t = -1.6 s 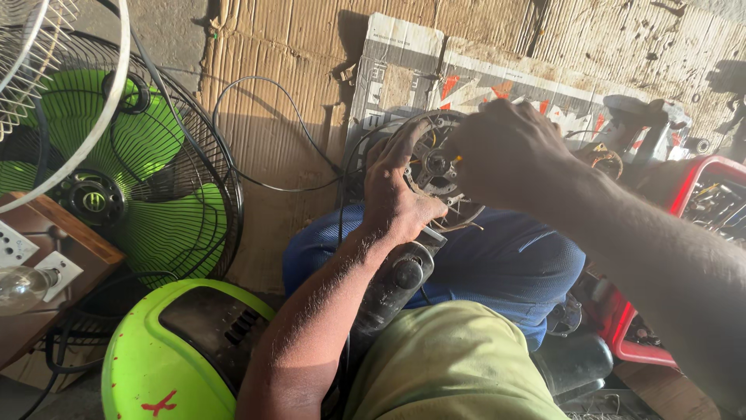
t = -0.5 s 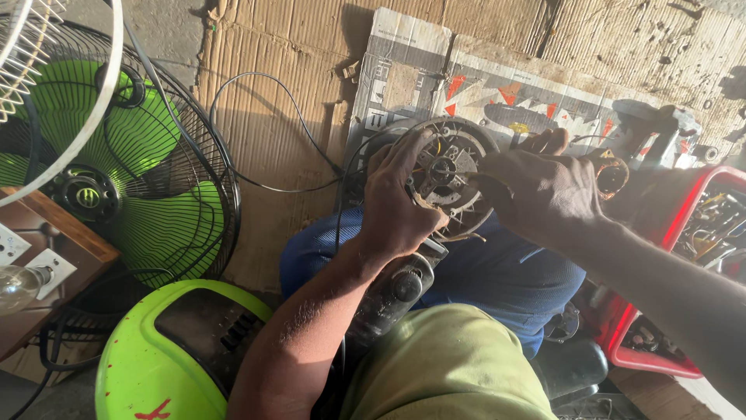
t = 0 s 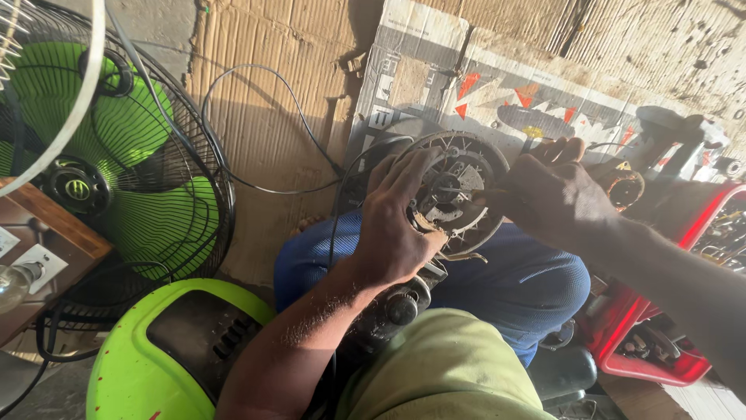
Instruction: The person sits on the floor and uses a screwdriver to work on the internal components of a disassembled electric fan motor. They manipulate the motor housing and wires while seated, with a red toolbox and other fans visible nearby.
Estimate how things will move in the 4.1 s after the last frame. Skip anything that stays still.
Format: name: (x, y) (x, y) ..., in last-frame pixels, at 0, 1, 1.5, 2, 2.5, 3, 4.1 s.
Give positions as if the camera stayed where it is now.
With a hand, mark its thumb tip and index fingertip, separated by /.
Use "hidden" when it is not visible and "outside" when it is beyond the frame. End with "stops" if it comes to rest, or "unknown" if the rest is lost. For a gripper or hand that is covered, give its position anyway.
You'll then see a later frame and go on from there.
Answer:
round metal fan motor housing on its stand: (449, 189) (437, 183) (449, 194) (445, 189) (433, 186) (432, 187) (442, 183)
yellow-handled screwdriver: (487, 194) (487, 192) (471, 201) (470, 181) (493, 189) (476, 197) (477, 193)
left hand: (443, 227)/(432, 147) (454, 167)/(444, 115) (465, 150)/(408, 145) (452, 142)/(405, 130) (431, 206)/(389, 130) (435, 234)/(403, 143) (444, 230)/(422, 140)
right hand: (490, 205)/(498, 193) (473, 194)/(495, 185) (462, 195)/(479, 186) (448, 190)/(454, 179) (493, 206)/(488, 182) (476, 213)/(469, 188) (482, 206)/(462, 188)

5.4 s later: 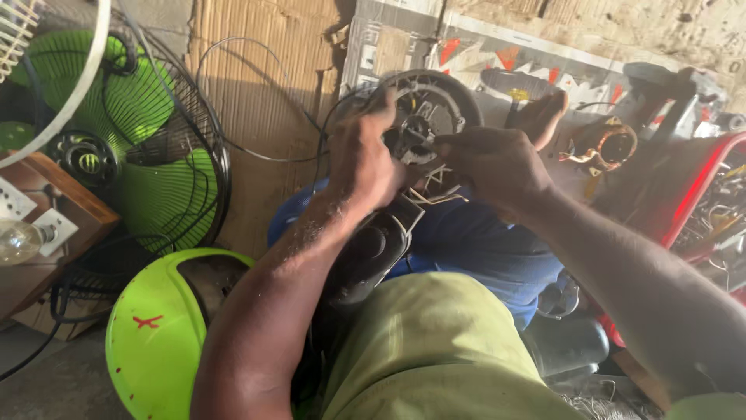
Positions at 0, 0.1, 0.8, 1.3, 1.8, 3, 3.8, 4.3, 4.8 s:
round metal fan motor housing on its stand: (420, 126) (421, 128) (421, 122) (423, 111) (417, 117) (417, 121) (419, 121) (412, 118) (412, 119)
yellow-handled screwdriver: (436, 147) (436, 146) (428, 145) (435, 143) (439, 144) (438, 134) (432, 138) (431, 135) (447, 123)
left hand: (409, 157)/(388, 89) (400, 154)/(388, 85) (384, 153)/(386, 92) (395, 127)/(399, 74) (408, 132)/(404, 40) (423, 165)/(388, 74) (424, 161)/(390, 67) (411, 144)/(388, 53) (421, 168)/(389, 71)
right hand: (451, 154)/(441, 146) (446, 150)/(436, 148) (438, 170)/(431, 146) (426, 162)/(424, 133) (438, 156)/(433, 128) (439, 153)/(433, 138) (443, 151)/(436, 134) (438, 144)/(435, 127) (440, 133)/(430, 114)

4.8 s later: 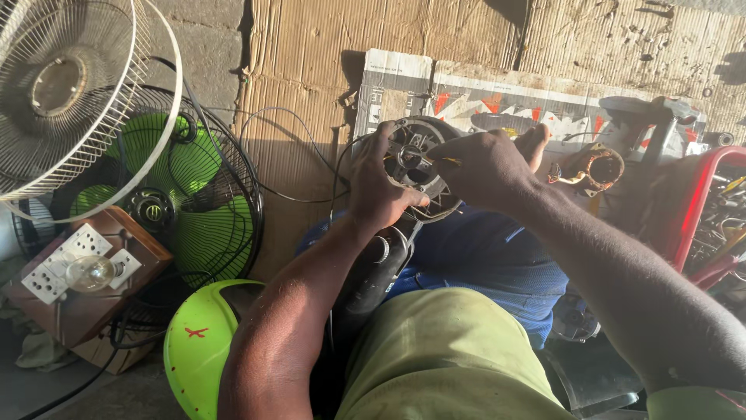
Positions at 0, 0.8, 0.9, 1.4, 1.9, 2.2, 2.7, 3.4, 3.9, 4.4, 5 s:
yellow-handled screwdriver: (445, 161) (429, 155) (436, 166) (437, 169) (434, 166) (435, 168) (428, 167) (433, 166) (424, 170) stops
left hand: (427, 201)/(392, 124) (434, 202)/(397, 123) (434, 202)/(394, 126) (425, 181)/(402, 125) (437, 200)/(394, 125) (434, 192)/(398, 127) (407, 181)/(392, 118) (433, 198)/(392, 124) (429, 183)/(391, 118) (427, 194)/(394, 114) (428, 192)/(398, 113)
right hand: (440, 169)/(431, 155) (435, 164)/(433, 164) (436, 170)/(432, 161) (454, 181)/(437, 169) (446, 175)/(431, 166) (444, 175)/(436, 169) (435, 182)/(429, 168) (434, 173)/(433, 164) (434, 183)/(430, 167) stops

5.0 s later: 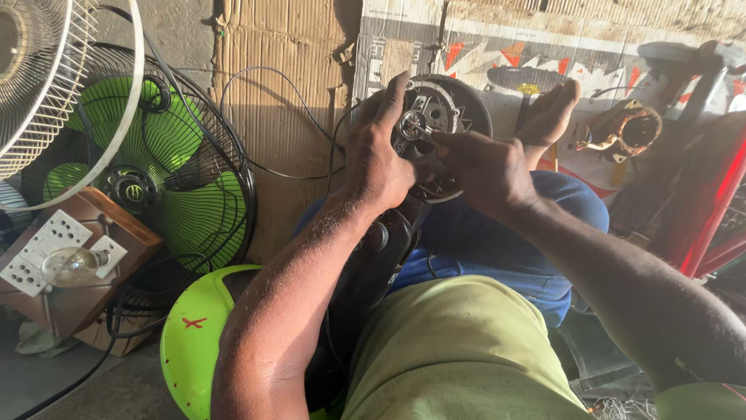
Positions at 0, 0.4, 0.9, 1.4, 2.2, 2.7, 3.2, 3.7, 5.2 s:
yellow-handled screwdriver: (436, 134) (433, 138) (440, 142) (431, 140) (433, 142) (431, 142) (437, 130) (453, 135) (444, 149)
left hand: (438, 162)/(404, 69) (436, 167)/(398, 69) (424, 170)/(389, 74) (422, 165)/(397, 72) (422, 177)/(397, 74) (427, 177)/(396, 75) (429, 164)/(396, 71) (434, 175)/(400, 76) (435, 169)/(402, 76)
right hand: (447, 156)/(438, 136) (441, 153)/(433, 133) (439, 151)/(431, 132) (430, 153)/(458, 156) (426, 148)/(447, 164) (434, 144)/(442, 163) (430, 139)/(454, 153) (461, 151)/(464, 130) (443, 154)/(437, 137)

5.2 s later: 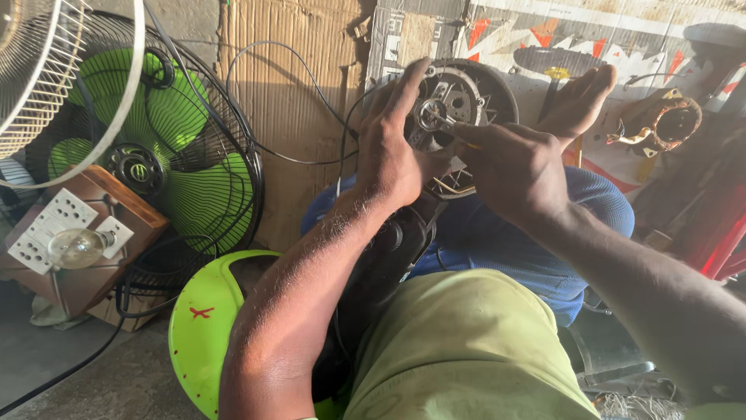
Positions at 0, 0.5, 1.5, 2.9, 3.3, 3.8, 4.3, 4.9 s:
round metal fan motor housing on its stand: (441, 111) (438, 113) (435, 110) (460, 110) (461, 117) stops
yellow-handled screwdriver: (464, 138) (457, 135) (449, 126) outside (428, 33) (435, 23) (436, 22) (433, 39)
left hand: (452, 157)/(424, 56) (447, 160)/(422, 58) (431, 147)/(417, 45) (464, 152)/(428, 77) (466, 155)/(436, 85) (470, 157)/(431, 82) (469, 158)/(432, 84) (469, 156)/(433, 75)
right hand: (463, 143)/(457, 124) (469, 149)/(460, 128) (458, 145)/(456, 129) outside (398, 29)/outside (406, 25)/outside (409, 25)/outside (414, 57)/outside

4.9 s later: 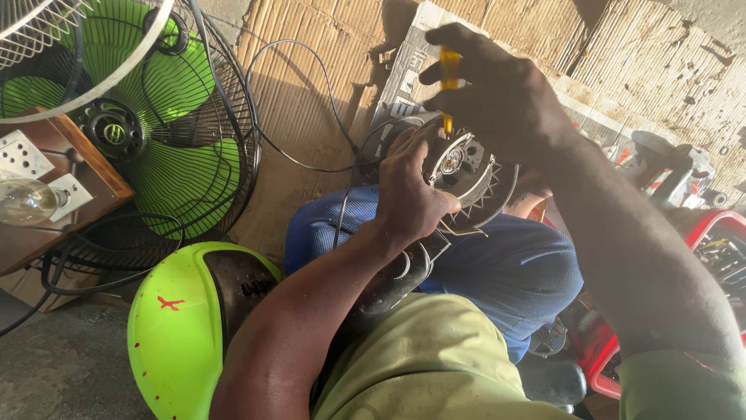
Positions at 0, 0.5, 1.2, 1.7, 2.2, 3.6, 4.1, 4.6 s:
round metal fan motor housing on its stand: (459, 166) (459, 167) (455, 170) (451, 167) (370, 147) hidden hidden (332, 171)
yellow-handled screwdriver: (449, 89) (431, 89) (440, 90) (444, 92) (472, 30) (671, 296) (671, 296) (645, 256)
left hand: (459, 197)/(447, 120) (458, 198)/(448, 132) (453, 199)/(433, 162) (445, 195)/(437, 148) (394, 172)/(409, 165) unknown
right hand: (438, 101)/(436, 41) (425, 88)/(416, 33) (437, 89)/(419, 62) (421, 87)/(417, 26) (473, 36)/outside (664, 339)/(677, 340) (653, 334)/(660, 335) unknown

